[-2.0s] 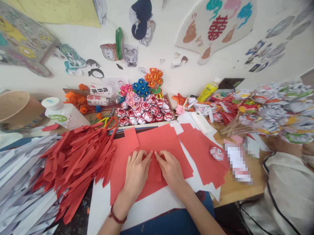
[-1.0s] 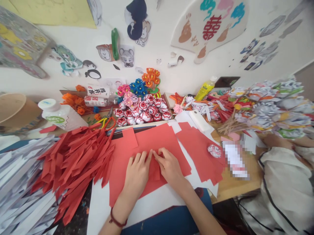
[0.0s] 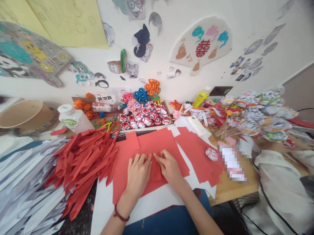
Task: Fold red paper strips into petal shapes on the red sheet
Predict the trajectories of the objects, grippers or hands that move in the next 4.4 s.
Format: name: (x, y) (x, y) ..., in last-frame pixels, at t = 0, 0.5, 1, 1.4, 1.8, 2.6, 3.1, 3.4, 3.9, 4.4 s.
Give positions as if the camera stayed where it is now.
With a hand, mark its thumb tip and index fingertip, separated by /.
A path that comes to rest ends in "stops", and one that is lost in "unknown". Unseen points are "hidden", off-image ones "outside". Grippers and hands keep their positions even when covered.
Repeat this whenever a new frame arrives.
red paper strip: (155, 168) (155, 168) (155, 169) (156, 169) (158, 167) (155, 171) (151, 176) (156, 180) (154, 172) (155, 172)
left hand: (149, 162)/(151, 156) (149, 162)/(152, 157) (148, 162)/(153, 156) (148, 164)/(153, 155) (152, 166)/(158, 159) (151, 157)/(150, 160) (149, 163)/(151, 163) (146, 176)/(145, 179) (146, 161)/(146, 165) (149, 161)/(150, 163)
right hand: (159, 158)/(153, 157) (160, 158)/(152, 154) (160, 158)/(153, 154) (162, 160)/(153, 154) (165, 162)/(155, 154) (164, 163)/(158, 159) (160, 160)/(164, 168) (169, 159)/(170, 170) (158, 163)/(158, 159) (159, 159)/(159, 163)

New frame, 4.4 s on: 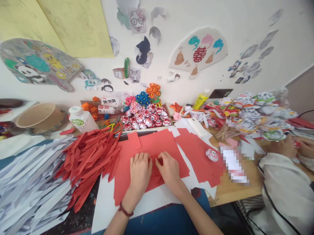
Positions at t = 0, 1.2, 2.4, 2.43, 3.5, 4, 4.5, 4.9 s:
left hand: (149, 159)/(150, 161) (150, 163)/(154, 158) (151, 164)/(154, 157) (151, 164)/(154, 157) (147, 167)/(152, 162) (147, 168)/(150, 168) (149, 168)/(153, 159) (151, 160)/(150, 164)
right hand: (159, 158)/(159, 161) (162, 160)/(156, 156) (166, 163)/(156, 156) (166, 164)/(156, 156) (165, 166)/(156, 156) (165, 166)/(156, 156) (167, 165)/(158, 158) (163, 166)/(158, 163)

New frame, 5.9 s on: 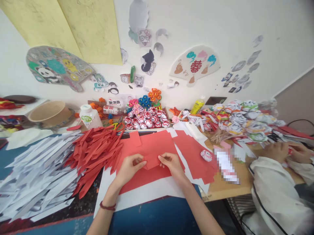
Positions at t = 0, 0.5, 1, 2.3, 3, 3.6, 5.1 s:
left hand: (146, 161)/(144, 162) (143, 160)/(141, 159) (142, 158)/(143, 156) (143, 164)/(147, 159) (140, 164)/(147, 159) (141, 164)/(147, 160) (138, 166)/(140, 166)
right hand: (159, 155)/(160, 162) (159, 156)/(159, 163) (155, 159)/(154, 157) (156, 160)/(151, 158) (155, 162)/(151, 164) (156, 165)/(150, 162) (155, 165)/(154, 164)

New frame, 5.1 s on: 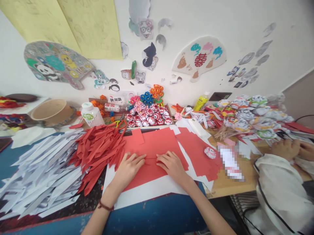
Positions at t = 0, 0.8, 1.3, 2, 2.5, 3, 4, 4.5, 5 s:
red paper strip: (151, 161) (151, 159) (150, 159) (152, 159) (151, 159) (152, 159) (151, 162) (150, 166) (116, 150)
left hand: (141, 164)/(143, 163) (144, 159)/(143, 162) (144, 159)/(143, 162) (136, 165)/(149, 160) (141, 158)/(144, 152) (147, 156)/(146, 156) (142, 165)/(145, 162) (145, 166)/(146, 167) (115, 158)/(122, 150)
right hand: (158, 163)/(157, 162) (159, 158)/(159, 160) (159, 158)/(159, 160) (161, 157)/(160, 156) (160, 158)/(159, 156) (157, 159)/(157, 158) (159, 163)/(157, 161) (155, 161)/(152, 167) (145, 145)/(143, 145)

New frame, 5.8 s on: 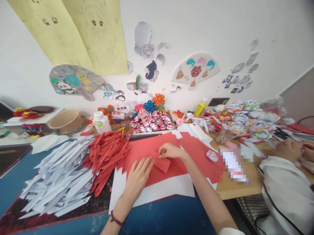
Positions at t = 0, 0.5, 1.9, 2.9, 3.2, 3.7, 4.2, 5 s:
red paper strip: (160, 162) (160, 174) (163, 173) (163, 173) (163, 173) (164, 173) (158, 176) (163, 173)
left hand: (145, 170)/(154, 161) (152, 170)/(157, 167) (158, 178)/(162, 168) (158, 178)/(161, 167) (158, 177)/(161, 167) (159, 177)/(162, 167) (148, 179)/(151, 170) (155, 178)/(158, 169)
right hand: (159, 158)/(160, 157) (164, 170)/(163, 168) (172, 177)/(164, 166) (172, 177)/(164, 165) (171, 176)/(164, 165) (172, 177)/(163, 167) (170, 176)/(163, 168) (175, 171)/(166, 166)

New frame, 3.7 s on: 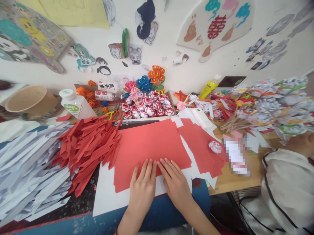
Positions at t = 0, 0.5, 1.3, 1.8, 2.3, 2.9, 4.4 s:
red paper strip: (158, 170) (151, 173) (158, 170) (158, 169) (164, 167) (157, 160) (156, 158)
left hand: (152, 175)/(156, 163) (139, 178)/(143, 167) (147, 178)/(151, 165) (146, 179)/(151, 166) (151, 165)/(152, 166) (155, 158)/(156, 162) (153, 159)/(151, 154)
right hand: (168, 175)/(158, 163) (165, 173)/(157, 164) (171, 166)/(161, 160) (176, 167)/(167, 160) (181, 166)/(170, 158) (160, 158)/(152, 151) (154, 155)/(155, 158)

